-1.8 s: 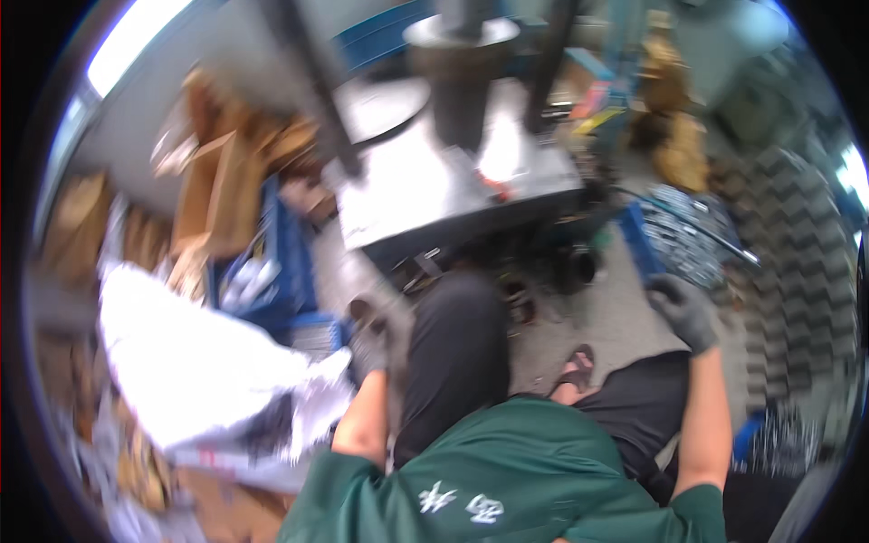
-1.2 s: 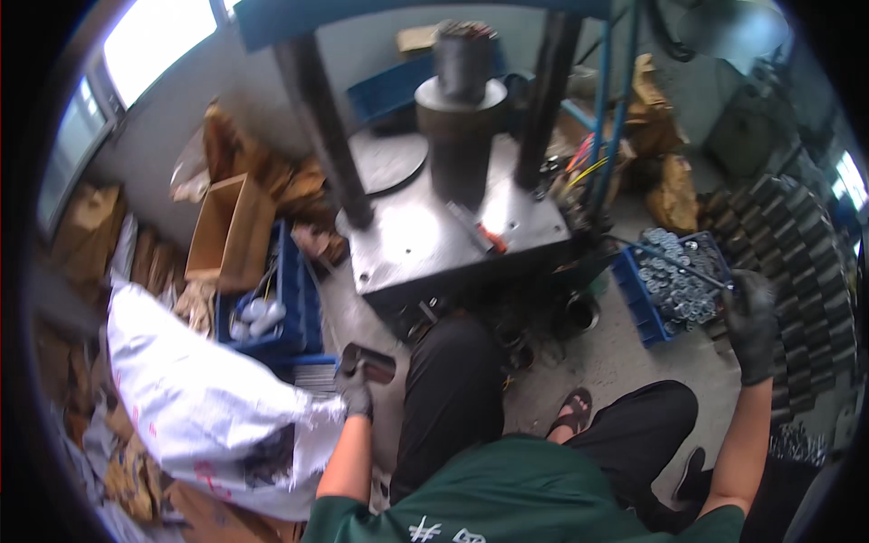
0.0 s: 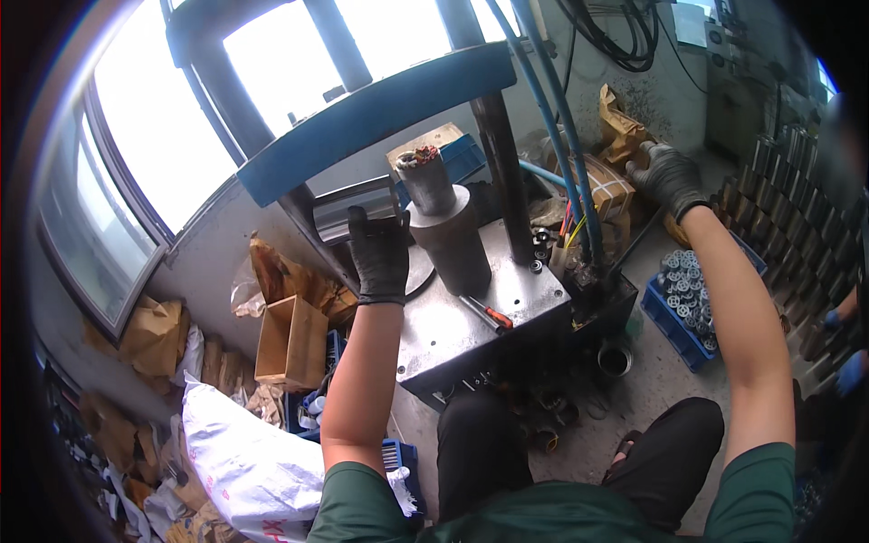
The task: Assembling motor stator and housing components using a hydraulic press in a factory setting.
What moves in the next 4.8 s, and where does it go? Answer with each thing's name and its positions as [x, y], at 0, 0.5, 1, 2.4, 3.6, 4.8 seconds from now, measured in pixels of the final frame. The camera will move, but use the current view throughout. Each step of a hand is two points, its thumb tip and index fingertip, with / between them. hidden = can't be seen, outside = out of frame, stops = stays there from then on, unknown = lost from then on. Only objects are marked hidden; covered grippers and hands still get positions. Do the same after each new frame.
shiny steel motor housing: [356, 209] [370, 179] [371, 161] [401, 133] [416, 143] [419, 162]
press control lever with ball knob: [635, 233] [641, 239] [635, 240] [643, 304] [643, 313] [635, 310]
left hand: [368, 209]/[375, 201] [396, 180]/[367, 171] [385, 155]/[361, 157] [426, 153]/[399, 144] [446, 173]/[412, 160] [431, 168]/[414, 164]
right hand: [631, 162]/[646, 151] [630, 170]/[647, 151] [633, 169]/[651, 159] [682, 353]/[668, 335] [685, 359]/[686, 354] [678, 357]/[685, 354]

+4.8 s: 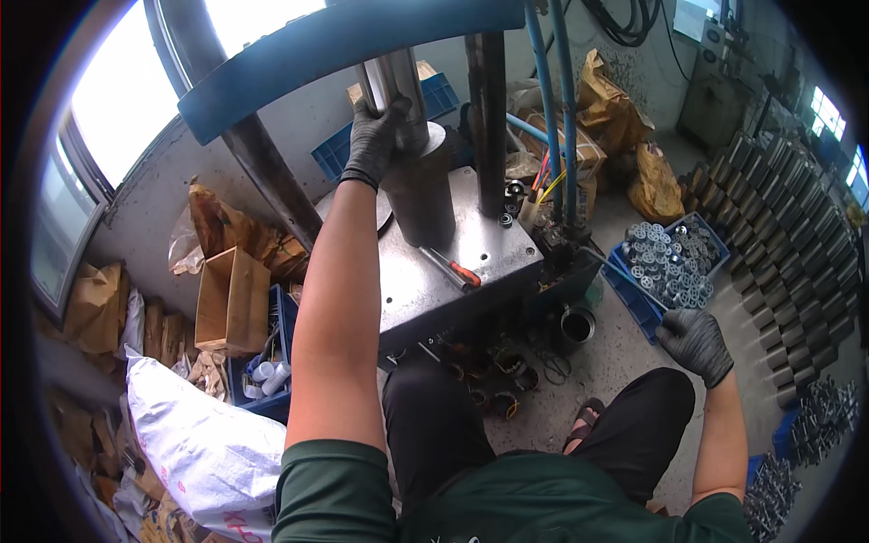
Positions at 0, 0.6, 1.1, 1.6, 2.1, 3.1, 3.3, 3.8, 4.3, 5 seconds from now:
shiny steel motor housing: [392, 92] [395, 99] [398, 100] [397, 103] [396, 105] [417, 117] [412, 150] [402, 246] [424, 241] [358, 242]
dull metal support sleeve: hidden hidden hidden hidden hidden hidden hidden hidden [483, 263] [458, 137]
press control lever with ball knob: [629, 280] [630, 284] [632, 275] [629, 271] [629, 269] [654, 261] stops
left hand: [406, 100]/[384, 95] [409, 105]/[385, 95] [414, 106]/[389, 98] [411, 106]/[394, 99] [411, 109]/[398, 101] [416, 104]/[392, 93] [421, 110]/[389, 96] [404, 241]/[405, 229] [423, 240]/[443, 232] [374, 249]/[358, 235]
right hand: [661, 333]/[667, 330] [663, 334]/[666, 330] [676, 333]/[665, 325] [675, 324]/[665, 317] [675, 319]/[663, 311] [665, 125]/[655, 101] [659, 123]/[639, 96] [666, 161]/[664, 133] [469, 294]/[465, 213] [446, 179]/[480, 127]

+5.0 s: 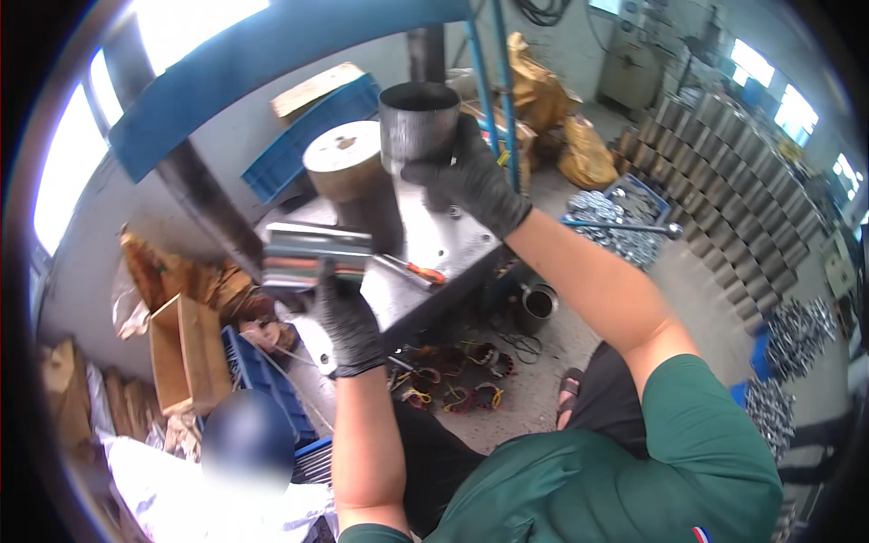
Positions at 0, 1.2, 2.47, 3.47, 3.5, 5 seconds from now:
shiny steel motor housing: [316, 258] [569, 298] [677, 403] hidden hidden hidden
wound motor stator with wires: hidden [577, 289] [682, 400] hidden hidden hidden
dull metal support sleeve: [418, 128] [367, 109] [367, 109] hidden hidden hidden
wound motor stator with wires: hidden hidden [410, 395] [407, 384] [396, 384] [542, 280]
left hand: [335, 262]/[315, 250] [511, 320]/[518, 276] [441, 428]/[428, 413] [420, 407]/[408, 406] [421, 408]/[411, 409] [529, 286]/[518, 264]
right hand: [410, 173]/[436, 116] [591, 293]/[577, 282] [674, 404]/[669, 404] [616, 298]/[604, 272] [603, 305]/[590, 278] [564, 245]/[534, 254]

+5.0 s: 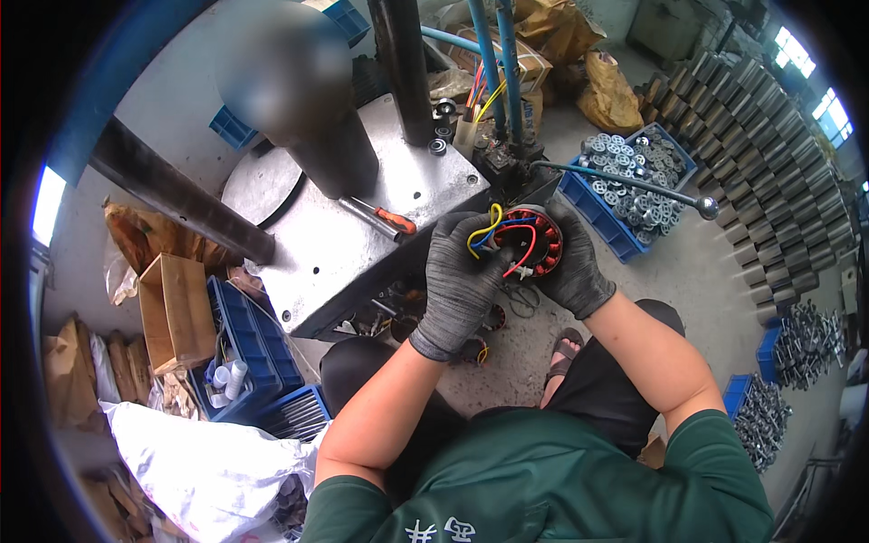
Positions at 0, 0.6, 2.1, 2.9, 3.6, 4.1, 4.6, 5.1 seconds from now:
wound motor stator with wires: [525, 242] [530, 243] [525, 259] [523, 258] [521, 270] [538, 255] [512, 253] [503, 266]
left hand: [507, 248]/[494, 220] [475, 252]/[468, 235] [496, 262]/[493, 235] [516, 268]/[510, 228] [523, 254]/[509, 222] [535, 299]/[510, 219] [524, 286]/[500, 215] [514, 292]/[533, 238]
right hand: [556, 200]/[518, 207] [552, 198]/[521, 211] [532, 261]/[509, 231] [525, 279]/[511, 223] [539, 240]/[516, 218] [561, 216]/[525, 224] [540, 212]/[510, 211] [495, 241]/[497, 227]

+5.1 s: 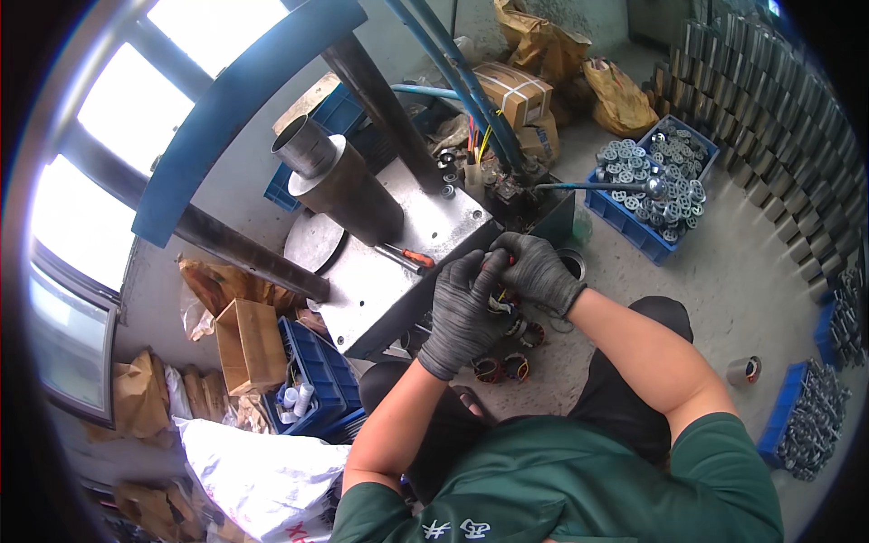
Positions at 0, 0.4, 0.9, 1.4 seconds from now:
wound motor stator with wires: [501, 282] [486, 273] [360, 150] [272, 131]
left hand: [510, 303]/[506, 255] [499, 296]/[494, 235] [384, 166]/[343, 129] [289, 118]/[266, 121]
right hand: [490, 262]/[495, 251] [483, 255]/[485, 238] [504, 215]/[494, 207] [482, 245]/[474, 233]

